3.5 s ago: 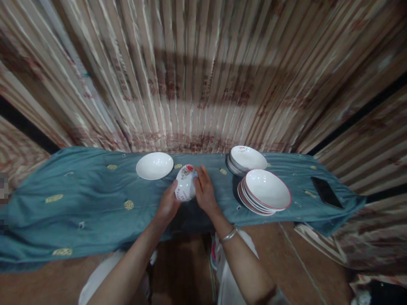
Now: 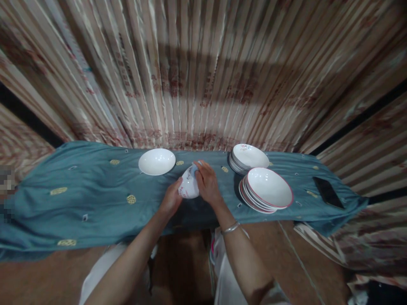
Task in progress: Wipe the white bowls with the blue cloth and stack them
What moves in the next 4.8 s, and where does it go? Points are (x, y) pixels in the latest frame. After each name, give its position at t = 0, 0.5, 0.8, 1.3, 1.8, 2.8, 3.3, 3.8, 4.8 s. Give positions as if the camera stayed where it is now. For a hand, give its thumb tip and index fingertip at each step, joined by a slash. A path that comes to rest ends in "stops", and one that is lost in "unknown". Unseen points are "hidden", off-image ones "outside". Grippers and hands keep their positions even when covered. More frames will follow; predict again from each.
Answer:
light blue cloth: (194, 170) (206, 172) (205, 177) (191, 182) (187, 177) (204, 182) (210, 186) (212, 184) (204, 168)
left hand: (183, 177)/(190, 174) (177, 176)/(186, 170) (175, 176)/(184, 169) (176, 176)/(185, 170) (185, 180)/(190, 173) (177, 176)/(180, 169) (179, 175)/(183, 169) (183, 177)/(188, 176) (181, 175)/(189, 187)
right hand: (197, 172)/(192, 163) (206, 170)/(202, 168) (204, 178)/(204, 172) (192, 187)/(195, 172) (189, 183)/(188, 170) (203, 186)/(206, 175) (214, 179)/(208, 172) (214, 173)/(205, 170) (201, 176)/(196, 166)

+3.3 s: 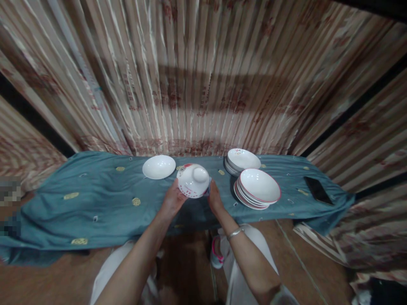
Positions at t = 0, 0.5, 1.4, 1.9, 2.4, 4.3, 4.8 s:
light blue cloth: (209, 188) (210, 186) (201, 171) (186, 184) (198, 173) hidden (197, 195)
left hand: (180, 178)/(183, 172) (183, 179)/(187, 178) (181, 178)/(189, 188) unknown
right hand: (211, 181)/(206, 175) (211, 175)/(203, 174) (199, 178)/(195, 169) (184, 194)/(178, 182) (195, 182)/(191, 172) unknown

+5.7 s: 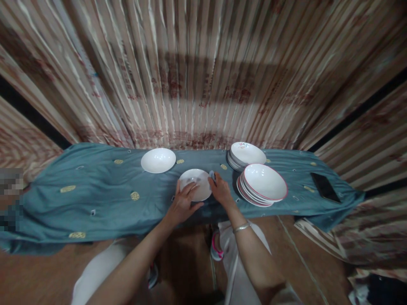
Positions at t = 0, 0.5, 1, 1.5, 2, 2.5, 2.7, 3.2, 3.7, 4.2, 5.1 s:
light blue cloth: (212, 176) (207, 172) (190, 169) (178, 186) (194, 193) (194, 187) (193, 189) (191, 182) (198, 187) (188, 185) (213, 183)
left hand: (201, 202)/(200, 188) (185, 190)/(182, 181) (186, 192)/(185, 182) (182, 199)/(185, 190) (184, 188)/(185, 182) stops
right hand: (210, 178)/(210, 173) (206, 177)/(205, 170) (192, 174)/(189, 163) (183, 189)/(170, 187) (197, 195)/(187, 197) (197, 193)/(194, 183) (194, 196)/(188, 190) (191, 180)/(187, 182) (198, 191)/(194, 192) (189, 184)/(182, 180) (218, 188)/(211, 181)

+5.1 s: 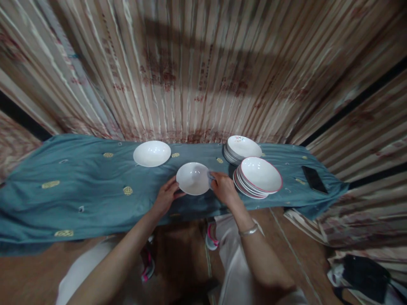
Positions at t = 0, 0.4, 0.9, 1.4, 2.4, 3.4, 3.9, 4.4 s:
white bowl with red flower pattern: (194, 179) (194, 179) (193, 178) (194, 178) (269, 168) (263, 172) stops
light blue cloth: (209, 177) (199, 188) (207, 210) (211, 204) (297, 197) (284, 197) (270, 220) (180, 188)
left hand: (181, 182)/(181, 176) (182, 182)/(182, 176) (180, 181)/(178, 174) (180, 182)/(177, 174) (245, 171)/(244, 160) (247, 178)/(236, 160) (188, 178)/(182, 172) (156, 166)/(152, 158)
right hand: (215, 182)/(208, 175) (204, 195)/(196, 190) (207, 203)/(199, 198) (213, 196)/(207, 181) (300, 192)/(287, 174) (286, 191)/(277, 176) (270, 207)/(253, 184) (185, 182)/(176, 175)

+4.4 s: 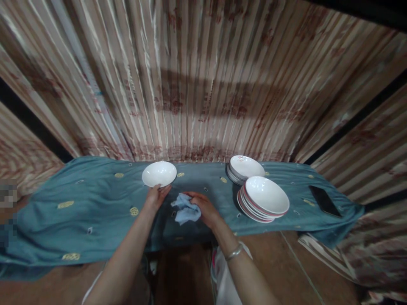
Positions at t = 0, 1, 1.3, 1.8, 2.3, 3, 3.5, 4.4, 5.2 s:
white bowl: (159, 175) (192, 200) (196, 200) (197, 198) stops
light blue cloth: (186, 209) (194, 199) (193, 206) (186, 193) (197, 198) (192, 193) (194, 199) (202, 185) (207, 199)
left hand: (163, 185)/(160, 178) (189, 210)/(185, 199) (190, 211)/(187, 198) (190, 209)/(187, 197) (191, 208)/(187, 196) (194, 209)/(191, 195) (190, 205)/(187, 195) (195, 210)/(192, 195) (193, 204)/(189, 193)
right hand: (191, 203)/(182, 196) (200, 200)/(194, 192) (195, 210)/(188, 210) (188, 197)/(183, 188) (201, 200)/(198, 201) (193, 197)/(193, 185) (194, 209)/(189, 206) (205, 187)/(201, 180) (213, 207)/(208, 199)

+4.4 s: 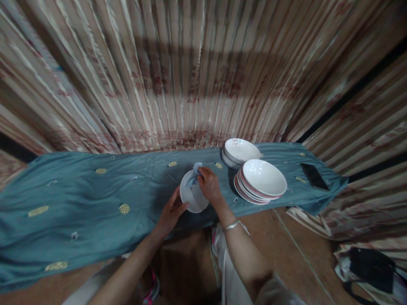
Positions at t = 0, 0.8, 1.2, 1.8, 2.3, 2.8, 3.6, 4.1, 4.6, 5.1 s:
light blue cloth: (195, 174) (202, 188) (203, 199) (184, 209) (184, 203) (182, 202) (186, 184) (200, 213) (185, 178) (199, 187)
left hand: (190, 201)/(185, 185) (187, 195)/(182, 184) (187, 195)/(182, 183) (182, 193)/(183, 184) (185, 199)/(183, 187) (184, 196)/(184, 185) (183, 193)/(183, 184) (181, 192)/(182, 184) (185, 194)/(185, 185) (185, 194)/(184, 184)
right hand: (199, 175)/(195, 168) (209, 195)/(203, 187) (205, 208)/(203, 209) (186, 204)/(179, 200) (187, 192)/(181, 188) (187, 189)/(184, 180) (190, 196)/(182, 184) (195, 203)/(183, 200) (188, 184)/(179, 174) (208, 181)/(206, 180)

